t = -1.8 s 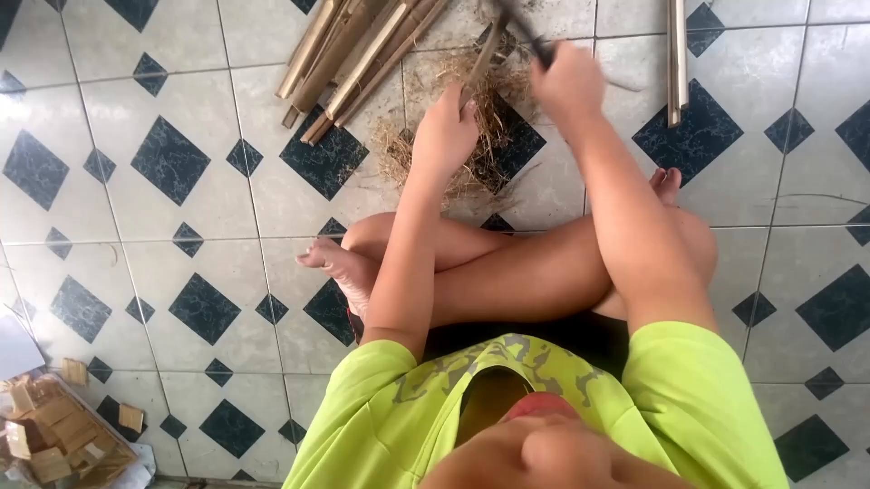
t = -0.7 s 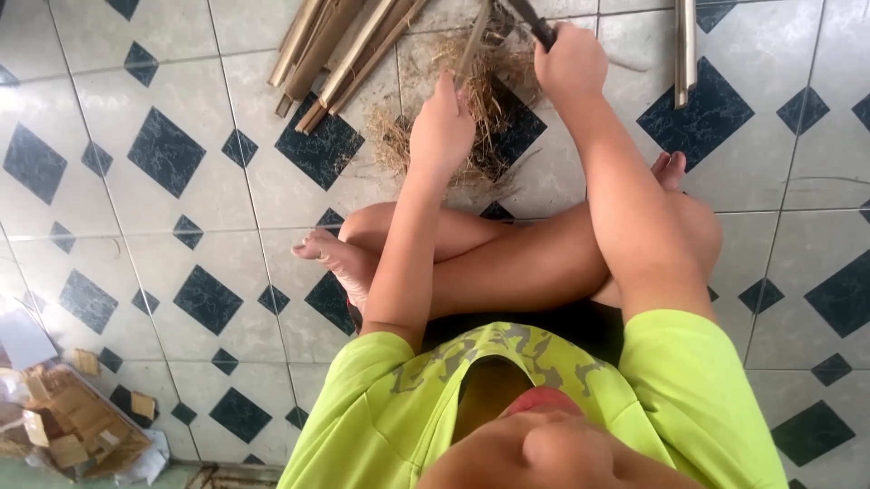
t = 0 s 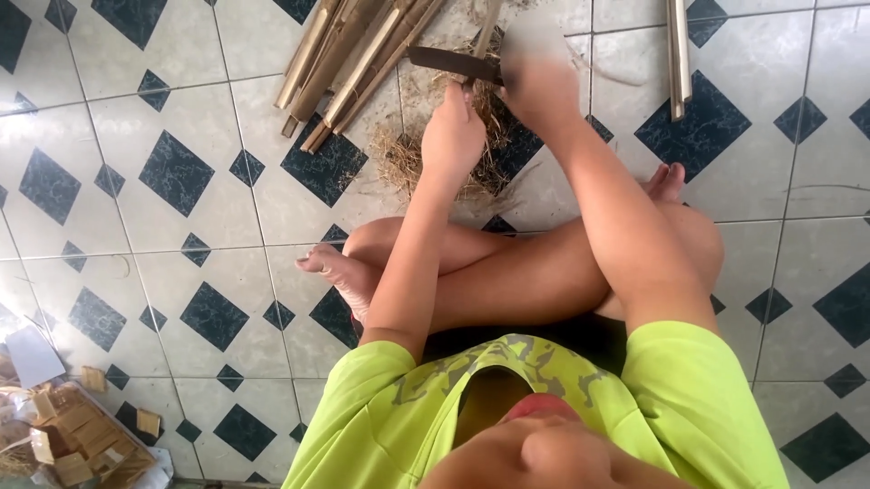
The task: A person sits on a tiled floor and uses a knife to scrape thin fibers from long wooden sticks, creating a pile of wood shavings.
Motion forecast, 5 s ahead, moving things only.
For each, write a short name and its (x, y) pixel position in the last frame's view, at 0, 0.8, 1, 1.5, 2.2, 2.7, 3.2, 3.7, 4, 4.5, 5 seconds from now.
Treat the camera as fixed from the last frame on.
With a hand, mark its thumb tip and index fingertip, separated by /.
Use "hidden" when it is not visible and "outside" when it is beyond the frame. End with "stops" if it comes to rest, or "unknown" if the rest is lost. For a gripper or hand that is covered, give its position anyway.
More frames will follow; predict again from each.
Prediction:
dark knife with black handle: (465, 65) (468, 64) (554, 13) (506, 39) (470, 71) (472, 82) (476, 63) (493, 32) (479, 64) (554, 19) (559, 18)
long flat bamboo stick: (487, 30) (483, 29) (481, 34) (473, 34) (485, 33) (487, 35) (489, 34) (490, 52) (492, 37) (499, 46) (509, 50)
left hand: (466, 103)/(467, 102) (467, 103)/(472, 98) (464, 99)/(472, 98) (461, 101)/(460, 95) (466, 103)/(467, 100) (471, 112)/(473, 99) (473, 107)/(477, 105) (479, 112)/(484, 110) (479, 114)/(481, 104) (486, 118)/(483, 115) (488, 127)/(484, 124)
right hand: (511, 77)/(513, 51) (516, 62)/(515, 69) (556, 39)/(564, 37) (534, 67)/(532, 74) (510, 71)/(511, 70) (503, 79)/(509, 77) (515, 78)/(523, 70) (542, 55)/(537, 44) (524, 78)/(521, 72) (558, 43)/(566, 41) (562, 36)/(569, 39)

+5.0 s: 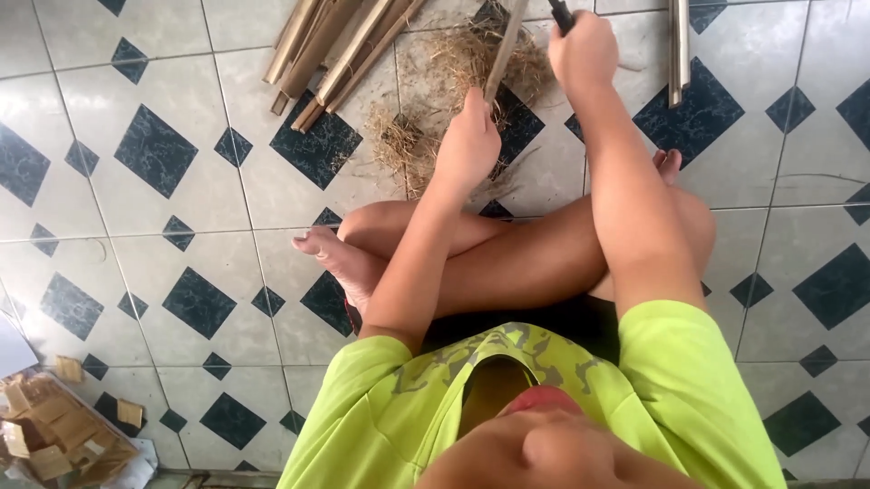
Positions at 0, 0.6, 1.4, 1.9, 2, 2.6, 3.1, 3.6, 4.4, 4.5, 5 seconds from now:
dark knife with black handle: (557, 8) outside (485, 40) (564, 17) (533, 26) (539, 15) (572, 15) (565, 17) (504, 18) (578, 13) (570, 13)
long flat bamboo stick: (510, 38) (505, 28) (477, 53) (497, 45) (492, 49) (488, 44) (476, 55) (465, 62) (460, 54) (453, 60) (451, 61)
left hand: (486, 116)/(482, 114) (477, 102)/(481, 108) (470, 98)/(473, 94) (482, 98)/(488, 103) (481, 94)/(488, 105) (477, 92)/(471, 99) (468, 92)/(453, 90) (456, 72)/(445, 83) (451, 87)/(449, 49) (446, 96)/(445, 52) (442, 84)/(440, 73)
right hand: (559, 26)/(566, 29) (561, 18)/(568, 20) (534, 47)/(537, 48) (558, 26)/(573, 19) (539, 40)/(543, 39) (543, 35)/(553, 29) (569, 30)/(574, 23) (559, 28)/(559, 23) (537, 41)/(535, 41) (572, 15)/(579, 1) (565, 24)/(567, 24)

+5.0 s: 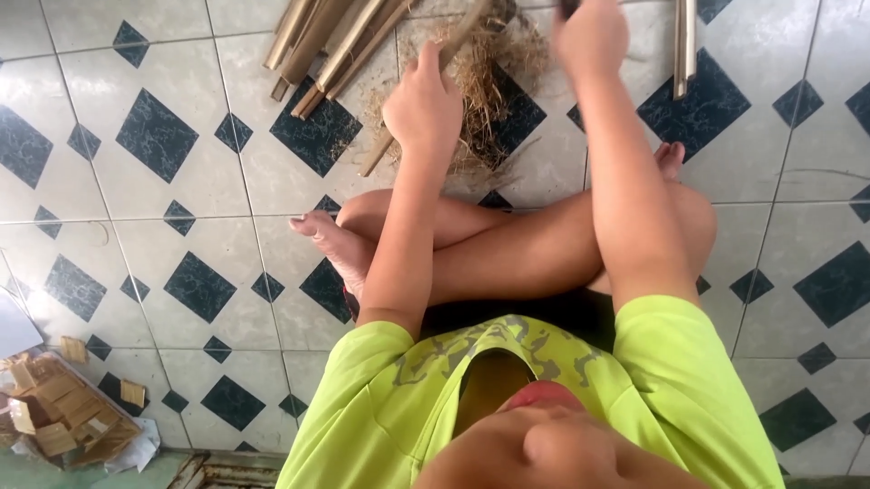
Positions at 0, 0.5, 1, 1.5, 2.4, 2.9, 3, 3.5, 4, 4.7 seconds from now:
dark knife with black handle: (568, 5) (528, 11) (547, 9) (555, 14) (554, 18) (539, 19) (540, 19) (546, 16) outside outside
long flat bamboo stick: (447, 52) (458, 55) (429, 41) (433, 46) (432, 40) (439, 39) (436, 41) (432, 47) (427, 40) (427, 37)
left hand: (437, 75)/(436, 64) (457, 69)/(447, 52) (430, 42)/(418, 46) (425, 66)/(422, 46) (426, 53)/(414, 41) (434, 53)/(427, 39) (434, 49)/(423, 44) (428, 60)/(413, 45) (430, 46)/(418, 42) (421, 56)/(413, 41)
right hand: (563, 16)/(565, 16) (537, 25)/(547, 42) (542, 22)/(542, 18) (549, 9)/(550, 6) (542, 11)/(548, 14) (531, 26)/(537, 27) (564, 11)/(566, 7) (530, 9)/(539, 14) (535, 15)/(543, 21) (533, 3)/(538, 6)

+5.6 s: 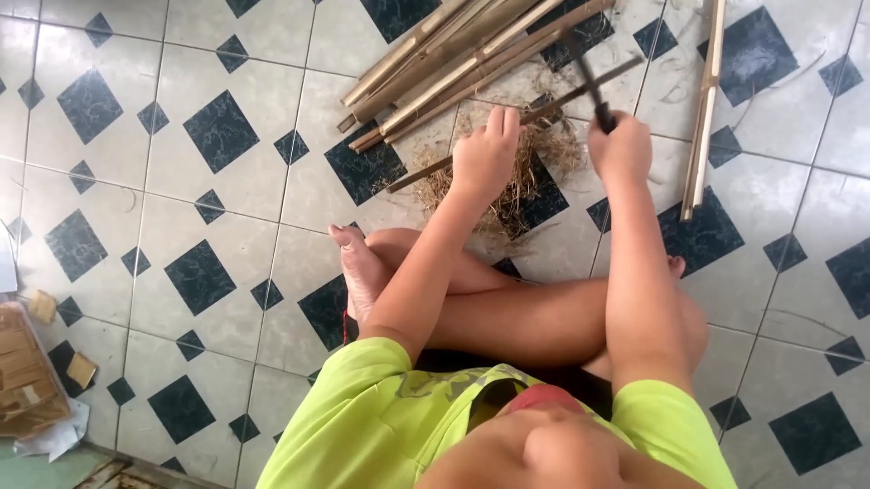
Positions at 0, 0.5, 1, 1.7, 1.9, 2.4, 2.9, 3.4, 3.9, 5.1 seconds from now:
dark knife with black handle: (590, 84) (553, 92) (585, 87) (589, 76) (560, 103) (600, 81) (597, 77) (554, 115) (544, 107) (557, 113)
long flat bamboo stick: (519, 121) (518, 100) (516, 108) (517, 99) (519, 101) (503, 99) (497, 105) (513, 113) (510, 126) (517, 123)
left hand: (519, 127)/(507, 122) (513, 116)/(506, 98) (510, 115)/(514, 99) (512, 108)/(509, 99) (498, 117)/(512, 100) (491, 112)/(497, 95) (491, 115)/(492, 100) (497, 118)/(503, 110) (499, 142)/(505, 125) (505, 140)/(507, 113)
right hand: (596, 122)/(599, 127) (571, 127)/(572, 134) (581, 112)/(582, 123) (588, 111)/(589, 126) (577, 119)/(584, 133) (592, 110)/(596, 122) (591, 105)/(591, 125) (562, 122)/(573, 142) (561, 120)/(573, 135) (578, 119)/(581, 142)

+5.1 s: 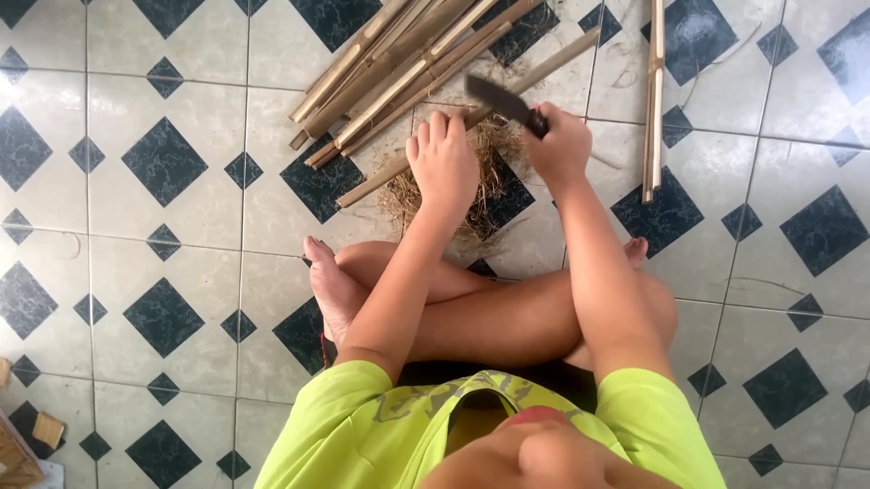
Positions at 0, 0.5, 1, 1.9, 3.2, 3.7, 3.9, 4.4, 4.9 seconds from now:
dark knife with black handle: (508, 105) (588, 65) (602, 71) (520, 106) (511, 96) (504, 94) (498, 98) (485, 105) (498, 96)
long flat bamboo stick: (470, 118) (463, 117) (507, 130) (538, 97) (486, 103) (481, 100) (478, 105) stops
left hand: (460, 137)/(459, 109) (454, 143)/(451, 104) (486, 153)/(485, 129) (506, 147)/(499, 161) (447, 136)/(443, 135) (447, 137)/(442, 136) (449, 139)/(442, 139) (444, 148)/(440, 133) (447, 144)/(446, 120)
right hand: (530, 109)/(535, 131) (569, 92)/(560, 114) (567, 80)/(542, 95) (542, 137)/(547, 126) (549, 113)/(556, 114) (539, 131)/(544, 118) (541, 127)/(547, 117) (520, 140)/(528, 133) (529, 124)/(529, 120)

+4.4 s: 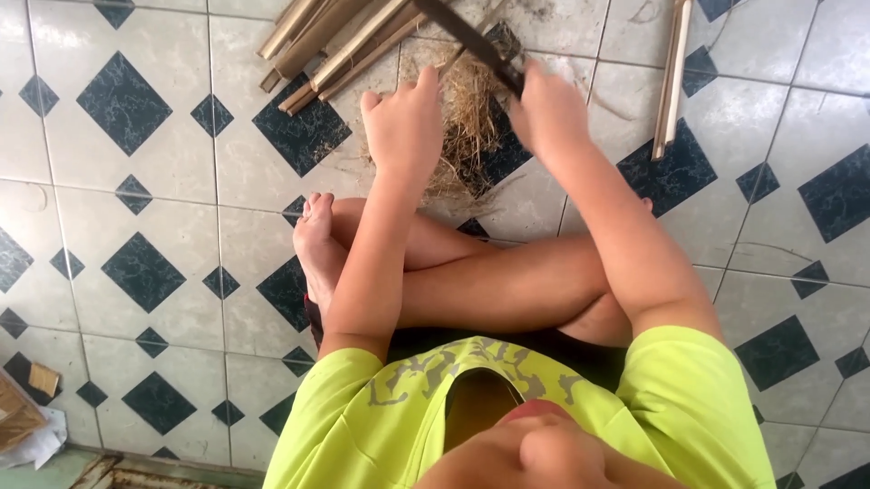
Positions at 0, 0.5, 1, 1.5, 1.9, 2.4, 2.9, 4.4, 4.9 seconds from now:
dark knife with black handle: (476, 43) (492, 32) (492, 38) (513, 30) (472, 46) (495, 24) (502, 30) (479, 59) (491, 39)
long flat bamboo stick: (469, 41) (462, 45) (461, 51) (477, 45) (481, 31) (471, 38) (476, 46) (473, 54) (479, 56)
left hand: (427, 97)/(422, 79) (431, 92)/(429, 62) (435, 75)/(424, 72) (441, 85)/(433, 72) (436, 88)/(427, 68) (441, 85)/(430, 66) (441, 91)/(431, 86) (451, 100)/(434, 103) (456, 105)/(441, 106)
right hand: (516, 88)/(526, 81) (527, 69)/(527, 64) (524, 86)/(532, 77) (547, 70)/(551, 59) (525, 77)/(533, 63) (531, 66)/(538, 52) (543, 54)/(546, 42) (526, 72)/(528, 66) (542, 49)/(545, 49)

